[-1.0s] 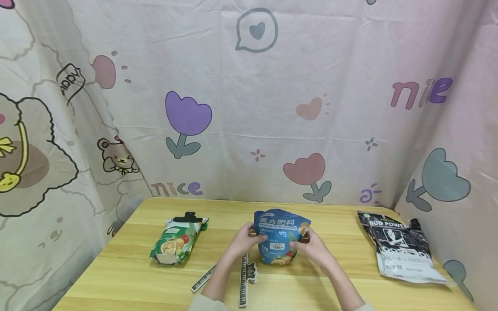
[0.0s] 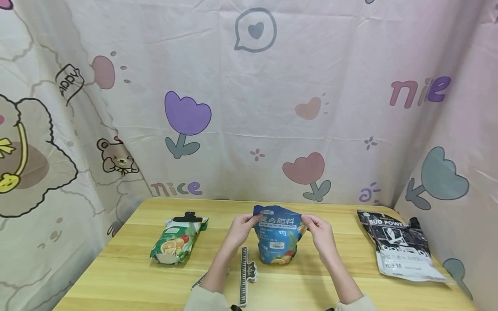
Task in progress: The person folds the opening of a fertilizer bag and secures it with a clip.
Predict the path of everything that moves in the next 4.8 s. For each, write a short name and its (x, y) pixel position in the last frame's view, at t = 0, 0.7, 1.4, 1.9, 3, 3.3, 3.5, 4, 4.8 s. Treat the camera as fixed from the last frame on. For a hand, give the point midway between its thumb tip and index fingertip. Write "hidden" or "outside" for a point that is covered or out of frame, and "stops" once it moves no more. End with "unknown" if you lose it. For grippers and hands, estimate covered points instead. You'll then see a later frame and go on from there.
left hand: (258, 218) (257, 217) (256, 216) (255, 216) (274, 222) (273, 223) (273, 226) (273, 230) (273, 232)
right hand: (297, 218) (298, 218) (298, 218) (298, 216) (285, 223) (284, 223) (280, 226) (279, 230) (279, 231)

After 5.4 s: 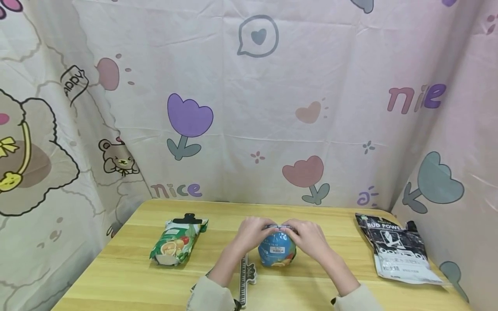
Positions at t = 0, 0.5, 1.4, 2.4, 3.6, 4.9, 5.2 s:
left hand: (274, 231) (272, 228) (260, 228) (273, 234) (273, 232) (264, 227) (259, 226)
right hand: (278, 231) (280, 229) (294, 228) (276, 234) (276, 232) (290, 229) (295, 229)

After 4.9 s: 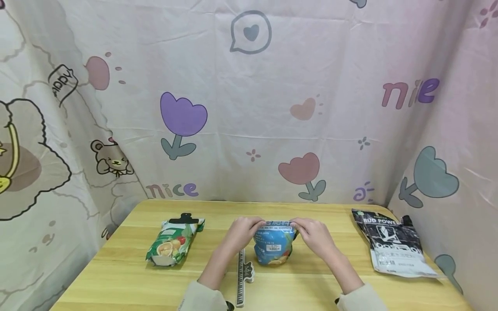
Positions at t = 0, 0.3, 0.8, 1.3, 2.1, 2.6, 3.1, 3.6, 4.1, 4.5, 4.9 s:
right hand: (287, 227) (292, 227) (280, 227) (274, 232) (274, 233) (274, 234) (274, 234) (273, 234) (274, 231) (276, 229) (284, 227)

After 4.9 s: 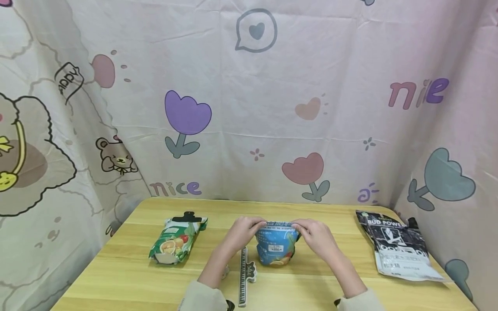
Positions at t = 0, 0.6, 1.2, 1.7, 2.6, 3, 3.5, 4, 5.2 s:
piano-key patterned clip: (244, 276) (244, 276) (244, 275) (251, 280) (283, 253) (300, 212) (308, 201) (289, 212) (274, 224)
right hand: (287, 228) (268, 243) (246, 280) (247, 277) (284, 250) (305, 215) (315, 202) (294, 210) (278, 223)

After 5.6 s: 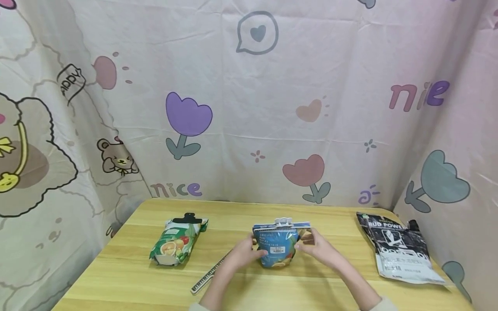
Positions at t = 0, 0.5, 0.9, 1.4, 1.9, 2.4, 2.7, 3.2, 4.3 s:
blue fertilizer bag: (277, 246) (277, 246) (277, 252) (273, 257) (273, 247) (269, 239) (269, 241) (266, 241) (259, 242)
piano-key patterned clip: (282, 225) (282, 225) (281, 231) (279, 234) (277, 220) (270, 214) (270, 220) (268, 219) (260, 220)
left hand: (258, 245) (260, 254) (260, 258) (258, 265) (258, 253) (258, 250) (257, 246) (251, 239) (244, 239)
right hand: (295, 239) (286, 250) (287, 256) (284, 259) (279, 253) (273, 243) (272, 242) (269, 241) (264, 242)

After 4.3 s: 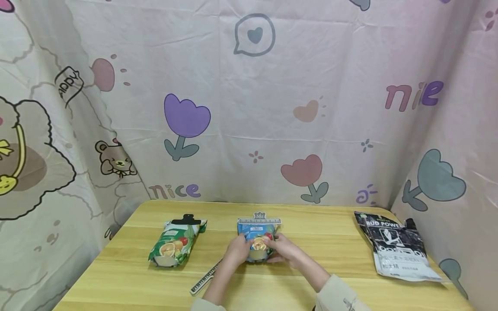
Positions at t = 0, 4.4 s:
black and white Bud Power bag: (395, 246) (341, 233)
left hand: (243, 240) (326, 245)
right hand: (263, 242) (365, 229)

